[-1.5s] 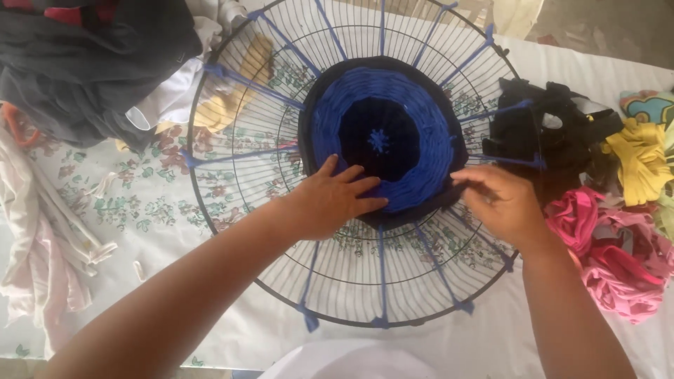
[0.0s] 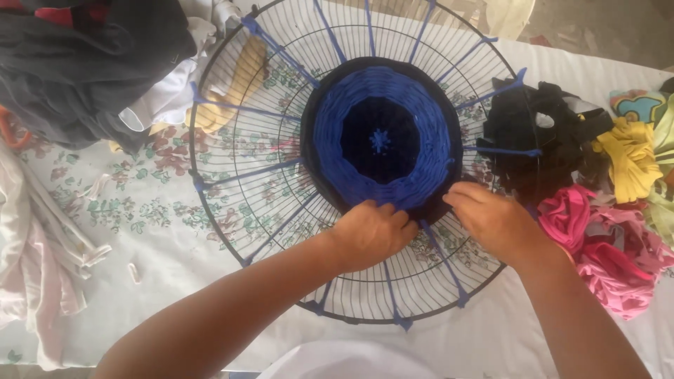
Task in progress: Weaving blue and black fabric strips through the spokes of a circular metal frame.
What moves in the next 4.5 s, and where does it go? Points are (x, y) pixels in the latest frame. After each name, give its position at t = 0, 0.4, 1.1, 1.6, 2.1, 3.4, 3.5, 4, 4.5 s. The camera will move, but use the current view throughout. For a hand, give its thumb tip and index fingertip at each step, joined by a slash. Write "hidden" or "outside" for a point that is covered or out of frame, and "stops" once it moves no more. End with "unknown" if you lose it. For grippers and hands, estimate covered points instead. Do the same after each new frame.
black fabric strip: (438, 205) (438, 199) (444, 188) (441, 190) (440, 189) stops
left hand: (392, 240)/(406, 231) (422, 222)/(428, 203) (437, 196)/(439, 190) (438, 182)/(441, 185) (438, 188)/(439, 183) (436, 189)/(432, 170) (437, 190)/(434, 171) (432, 187)/(429, 169) (433, 188)/(435, 188)
right hand: (458, 213)/(446, 199) (446, 208)/(440, 201) (456, 188)/(461, 165) (453, 189)/(460, 154) (450, 187)/(466, 147) (451, 193)/(474, 153) (450, 193)/(469, 157) (444, 195)/(451, 166) (438, 200)/(438, 184)

